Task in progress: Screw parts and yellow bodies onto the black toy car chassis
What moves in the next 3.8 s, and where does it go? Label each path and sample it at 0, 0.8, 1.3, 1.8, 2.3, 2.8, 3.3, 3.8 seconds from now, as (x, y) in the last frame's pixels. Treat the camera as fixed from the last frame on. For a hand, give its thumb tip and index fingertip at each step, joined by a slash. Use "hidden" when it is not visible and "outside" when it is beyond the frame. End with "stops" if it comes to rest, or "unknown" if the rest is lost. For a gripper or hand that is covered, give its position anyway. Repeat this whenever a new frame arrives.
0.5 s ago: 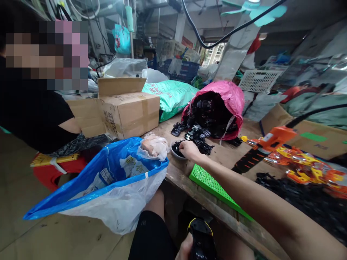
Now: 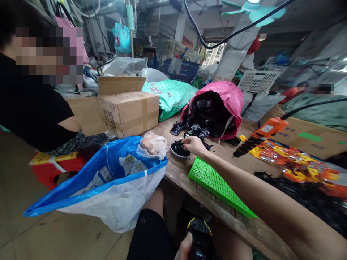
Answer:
black toy car chassis with yellow body: (200, 243) (202, 248) (206, 256) outside outside outside outside outside
small black plastic part: (182, 144) (182, 145) (189, 149) (217, 169) (232, 192) (217, 230) (211, 230) (209, 230)
left hand: (153, 130)/(160, 132) (195, 233)/(201, 228) unknown
right hand: (180, 143)/(180, 141) (184, 149)/(182, 143) (190, 151)/(189, 146) (219, 171)/(216, 166) (233, 194)/(232, 190) (227, 234)/(222, 236) (219, 239)/(215, 242) (216, 243)/(213, 246)

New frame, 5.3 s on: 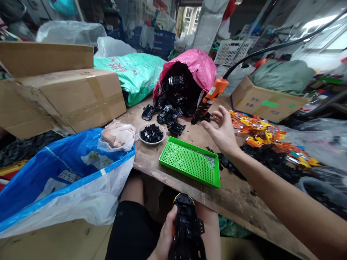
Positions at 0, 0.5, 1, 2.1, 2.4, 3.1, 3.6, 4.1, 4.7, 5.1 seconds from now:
orange electric screwdriver: (210, 100) (208, 110) (206, 129) (199, 130) (199, 130) (211, 128) (230, 171) (234, 190) stops
right hand: (201, 122)/(215, 107) (192, 112)/(194, 107) (189, 129)/(191, 129) (184, 129)/(187, 133) (183, 130)/(187, 133) (190, 127)/(196, 130) (207, 169)/(209, 170) (210, 186)/(211, 192) (207, 188)/(208, 190) (206, 188)/(208, 192)

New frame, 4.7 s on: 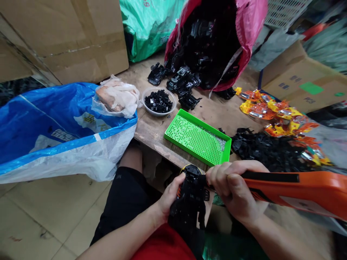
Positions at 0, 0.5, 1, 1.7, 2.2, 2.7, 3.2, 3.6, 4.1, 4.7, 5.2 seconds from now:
orange electric screwdriver: (282, 189) (278, 189) (270, 193) (308, 134) (242, 105) (234, 107) (239, 106) (273, 105) (291, 186) (275, 182) (279, 185)
left hand: (186, 173)/(194, 180) (186, 172)/(193, 180) (186, 174)/(194, 182) (185, 171)/(195, 182) (183, 168)/(197, 182) (183, 168)/(197, 184) (183, 168)/(198, 185) (182, 169)/(197, 182) (185, 171)/(194, 177) stops
right hand: (230, 175)/(231, 178) (228, 176)/(230, 180) (219, 178)/(221, 184) (246, 120)/(254, 130) (218, 100)/(220, 105) (214, 102)/(215, 107) (217, 99)/(218, 106) (234, 97)/(239, 106) (237, 172)/(236, 172) (221, 169)/(223, 172) (220, 171)/(222, 174)

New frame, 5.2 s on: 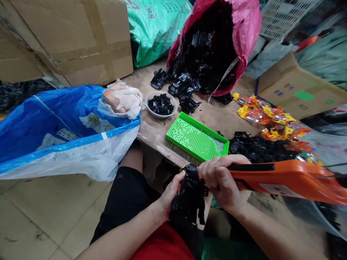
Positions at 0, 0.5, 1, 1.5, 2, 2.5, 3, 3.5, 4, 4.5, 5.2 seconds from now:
orange electric screwdriver: (267, 178) (281, 174) (280, 173) (271, 168) (260, 153) (269, 145) (249, 109) (229, 109) (225, 111) (224, 112) (276, 138)
left hand: (185, 170)/(195, 177) (184, 171)/(196, 180) (186, 170)/(194, 180) (185, 171)/(195, 181) (186, 170)/(195, 181) (184, 170)/(195, 180) (184, 169)/(194, 179) (183, 168)/(198, 186) (183, 168)/(197, 184) stops
right hand: (217, 167)/(220, 169) (233, 161)/(235, 166) (233, 161)/(235, 164) (227, 157)/(230, 162) (223, 144)/(228, 152) (227, 138)/(233, 142) (223, 102)/(226, 107) (209, 104)/(212, 108) (206, 107)/(209, 111) (204, 108)/(208, 112) (229, 130)/(233, 137)

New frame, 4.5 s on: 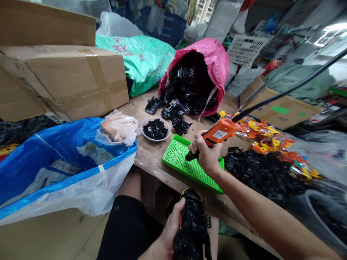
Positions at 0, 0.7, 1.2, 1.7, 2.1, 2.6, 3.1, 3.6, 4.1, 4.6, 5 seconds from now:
orange electric screwdriver: (213, 137) (257, 168) (240, 177) (229, 173) (221, 169) (230, 139) (214, 135) (210, 135) (210, 135) (209, 136) (231, 137)
left hand: (184, 194)/(200, 212) (185, 195)/(198, 210) (186, 195)/(197, 207) (186, 195)/(196, 205) (185, 195)/(201, 206) (183, 195)/(199, 206) (183, 195)/(199, 207) (183, 195)/(201, 212) (183, 195)/(197, 212) (182, 195)/(200, 211) (183, 196)/(203, 211)
right hand: (195, 134)/(199, 137) (217, 161)/(222, 165) (207, 171)/(213, 174) (199, 170)/(205, 173) (194, 167)/(199, 168) (209, 133)/(212, 137) (196, 131)/(200, 133) (194, 132)/(197, 134) (193, 132)/(196, 135) (194, 132)/(197, 134) (208, 132)/(210, 134)

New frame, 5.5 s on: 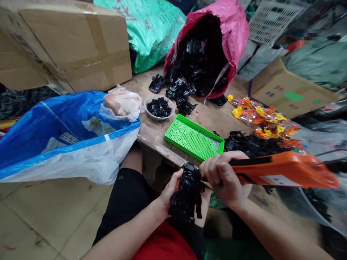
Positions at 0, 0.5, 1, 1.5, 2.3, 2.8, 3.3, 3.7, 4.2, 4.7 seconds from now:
orange electric screwdriver: (263, 170) (249, 169) (245, 169) (232, 170) (240, 118) (223, 113) (216, 114) (216, 114) (215, 115) (257, 120)
right hand: (221, 164)/(223, 168) (211, 162)/(212, 167) (208, 163)/(209, 167) (196, 165)/(200, 167) (215, 114)/(219, 118) (203, 110)/(206, 113) (199, 110)/(201, 115) (199, 111)/(201, 115) (197, 112)/(200, 115) (221, 116)/(227, 123)

